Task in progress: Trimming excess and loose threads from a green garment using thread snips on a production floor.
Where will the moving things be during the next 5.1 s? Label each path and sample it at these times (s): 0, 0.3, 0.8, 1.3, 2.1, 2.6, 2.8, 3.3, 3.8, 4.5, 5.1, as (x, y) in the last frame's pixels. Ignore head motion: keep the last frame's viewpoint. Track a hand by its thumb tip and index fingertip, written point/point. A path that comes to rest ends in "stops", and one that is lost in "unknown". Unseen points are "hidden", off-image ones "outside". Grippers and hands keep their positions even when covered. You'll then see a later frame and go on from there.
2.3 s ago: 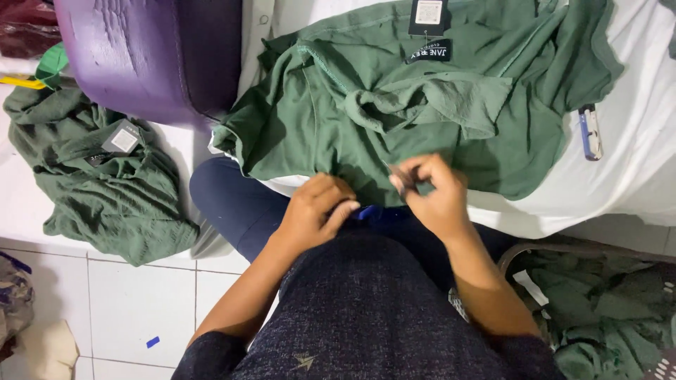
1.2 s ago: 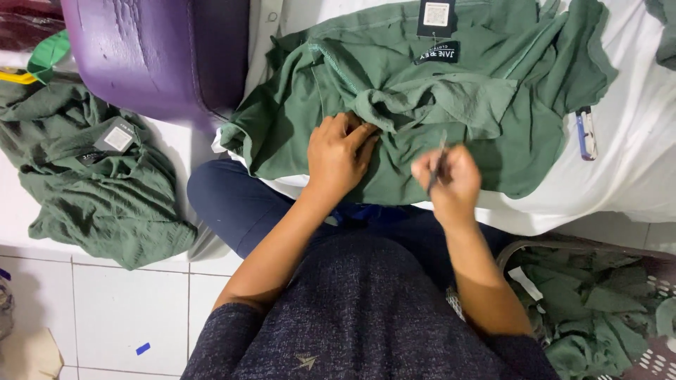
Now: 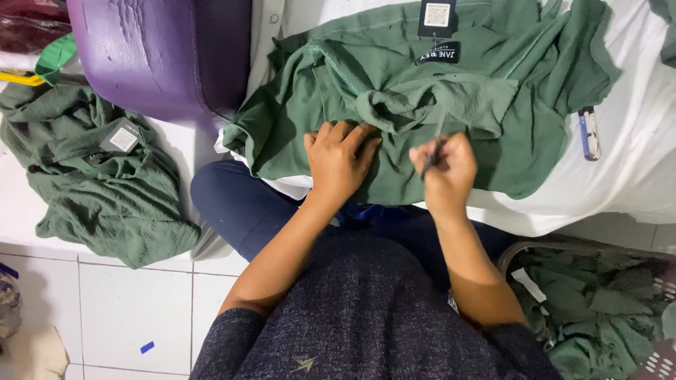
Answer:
green shirt with hang tag: (425, 103) (426, 106) (427, 99) (427, 103) (430, 105) (432, 105) (437, 106) (437, 100) (440, 103) (445, 104) (457, 106)
black-handled scissors: (434, 151) (421, 180) (404, 121) (414, 139) (353, 152) (410, 147) (369, 191) (515, 143) (534, 126) (492, 150) (496, 160)
left hand: (376, 140)/(369, 131) (376, 143)/(370, 129) (373, 138)/(368, 128) (353, 166)/(346, 171) (329, 190)/(320, 191) (303, 177)/(283, 158) (312, 178)/(307, 172) (393, 210)/(384, 178) (370, 176)/(364, 143) (401, 171)/(407, 152) (448, 181)/(426, 180)
right hand: (411, 149)/(433, 156) (391, 180)/(416, 184) (390, 127)/(410, 134) (398, 136)/(421, 147) (322, 165)/(345, 155) (383, 140)/(405, 148) (349, 185)/(379, 190) (483, 153)/(499, 137) (511, 117)/(511, 112) (466, 142)/(480, 148) (464, 159)/(496, 170)

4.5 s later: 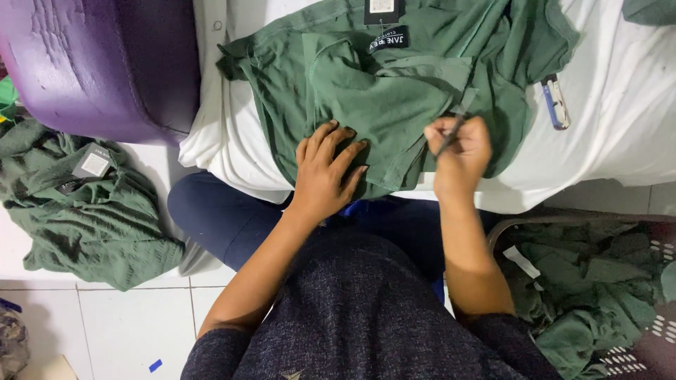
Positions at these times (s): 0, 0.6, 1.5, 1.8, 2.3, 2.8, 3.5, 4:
green shirt with hang tag: (401, 90) (409, 91) (400, 78) (394, 76) (394, 76) (392, 82) (415, 86) (422, 86)
black-handled scissors: (453, 131) (455, 141) (276, 78) (295, 72) (332, 156) (296, 75) (354, 87) (374, 89)
left hand: (363, 162)/(364, 143) (406, 167)/(385, 169) (246, 63)/(244, 61) (242, 126)/(239, 131) (250, 140)/(243, 133) (243, 67)/(218, 59) (312, 153)/(315, 150) (317, 128)/(304, 117)
right hand: (427, 126)/(441, 130) (424, 143)/(456, 150) (299, 85)/(306, 85) (300, 76)/(313, 81) (316, 166)/(338, 158) (290, 79)/(311, 79) (331, 102)/(353, 105) (346, 107)/(369, 108)

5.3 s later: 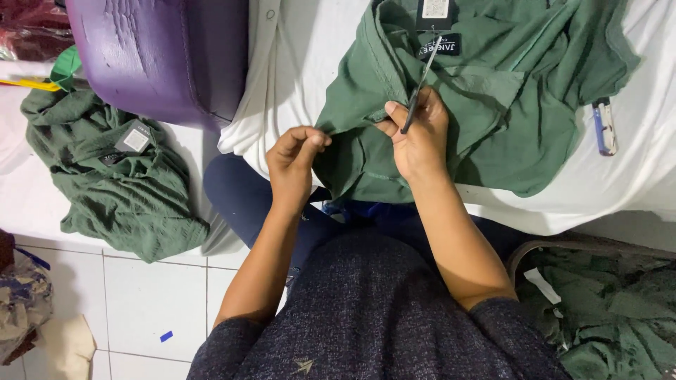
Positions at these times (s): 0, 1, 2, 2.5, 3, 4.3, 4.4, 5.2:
green shirt with hang tag: (470, 100) (457, 95) (465, 99) (473, 96) (467, 101) (452, 96) (457, 96) (431, 94)
black-handled scissors: (418, 90) (343, 164) (378, 122) (460, 135) (519, 122) outside (591, 56) (578, 115)
left hand: (322, 134)/(324, 135) (317, 144)/(319, 145) (335, 165)/(324, 137) (321, 70)/(304, 32) (279, 121)/(278, 129) (460, 118)/(482, 87) (463, 91)/(487, 54) (402, 32)/(406, 29)
right hand: (388, 101)/(412, 108) (340, 172)/(341, 185) (377, 131)/(392, 123) (453, 137)/(470, 141) (503, 120)/(533, 140) outside/(569, 10) (549, 62)/(578, 78) (550, 113)/(579, 130)

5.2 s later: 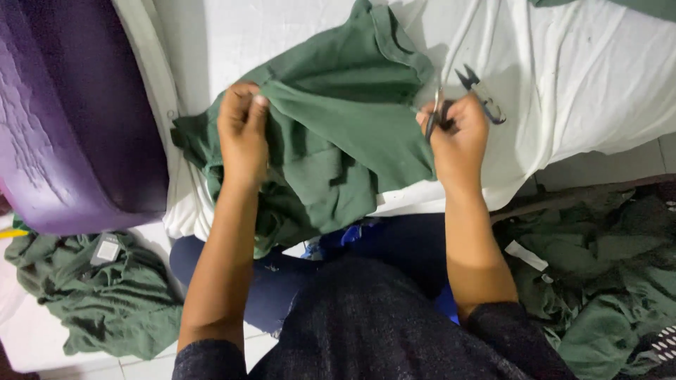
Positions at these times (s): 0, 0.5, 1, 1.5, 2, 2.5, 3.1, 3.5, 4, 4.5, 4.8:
green shirt with hang tag: (317, 132) (313, 131) (304, 125) (308, 124) (302, 128) (301, 124) (247, 53) (285, 112) (297, 108) (281, 114) (284, 107)
black-handled scissors: (437, 108) (428, 61) (387, 116) (430, 165) (441, 111) (387, 66) (404, 96) (415, 116) (457, 10) (396, 58) (349, 42)
left hand: (261, 98)/(260, 95) (206, 89)/(194, 73) (346, 147)/(344, 128) (380, 123)/(380, 115) (369, 134)/(371, 141) (313, 175)/(230, 135) (60, 71)/(33, 35) (229, 202)/(223, 182) (202, 125)/(199, 120) (232, 151)/(198, 120) (202, 129)/(192, 117)
right hand: (417, 114)/(444, 119) (420, 61)/(442, 75) (389, 119)/(401, 117) (412, 165)/(435, 170) (417, 108)/(439, 119) (371, 75)/(402, 77) (400, 22)/(416, 17) (398, 121)/(418, 127) (417, 22)/outside (381, 70)/(410, 60) (358, 51)/(367, 38)

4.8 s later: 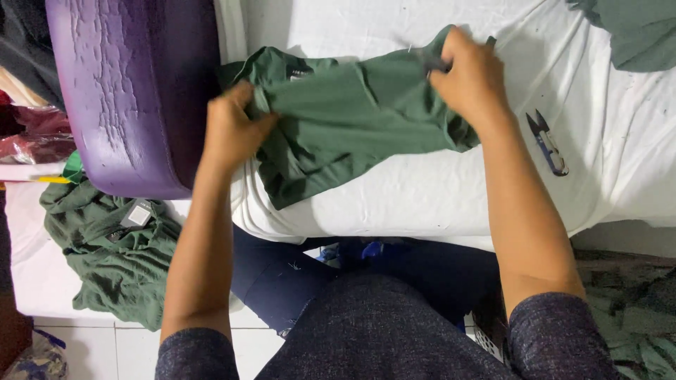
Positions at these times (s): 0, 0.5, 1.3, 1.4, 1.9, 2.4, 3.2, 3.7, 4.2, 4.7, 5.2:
green shirt with hang tag: (354, 111) (363, 100) (353, 111) (354, 110) (356, 109) (357, 109) (352, 114) (351, 110) (348, 53) (346, 111) (353, 65)
black-handled scissors: (431, 61) (518, 15) (383, 121) (395, 185) (342, 148) (383, 158) (326, 175) (437, 57) (428, 109) (418, 164) (477, 54)
left hand: (275, 116)/(269, 102) (288, 123)/(298, 104) (320, 152)/(316, 137) (330, 148)/(327, 135) (331, 223)/(327, 216) (291, 167)/(278, 157) (267, 168)/(271, 167) (317, 175)/(298, 123) (244, 78)/(230, 54) (317, 185)/(303, 142) (301, 43)/(257, 10)
right hand: (438, 72)/(451, 61) (505, 19)/(533, 22) (362, 132)/(388, 136) (377, 206)/(396, 195) (346, 156)/(359, 149) (357, 163)/(379, 161) (325, 178)/(342, 176) (443, 72)/(456, 65) unknown

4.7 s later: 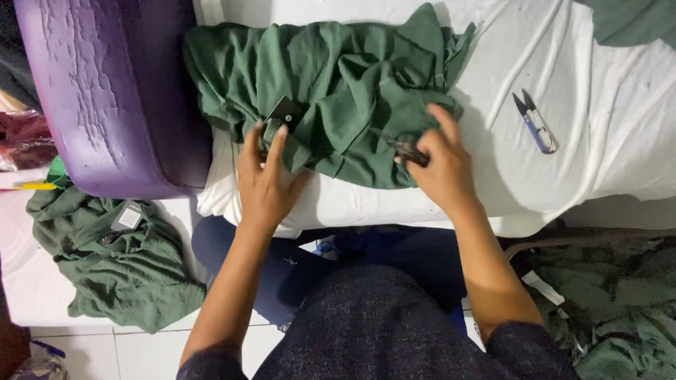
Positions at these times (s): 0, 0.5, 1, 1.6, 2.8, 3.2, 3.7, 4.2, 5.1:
green shirt with hang tag: (327, 97) (331, 50) (318, 65) (322, 64) (343, 38) (332, 94) (329, 96) (332, 90) (327, 106)
black-handled scissors: (404, 148) (454, 32) (359, 92) (444, 68) (491, 1) (458, 59) (490, 120) (473, 133) (492, 42)
left hand: (304, 175)/(286, 131) (278, 30)/outside (339, 128)/(330, 118) (344, 211)/(324, 213) (216, 83)/(194, 60) (314, 175)/(313, 142) (429, 99)/(439, 69) (420, 187)/(411, 188) (222, 194)/(218, 166)
right hand: (407, 156)/(429, 153) (439, 37)/(461, 41) (361, 99)/(378, 99) (430, 76)/(459, 88) (471, 10)/(504, 10) (447, 71)/(470, 70) (472, 127)/(487, 133) (448, 144)/(468, 143) (476, 59)/(498, 70)

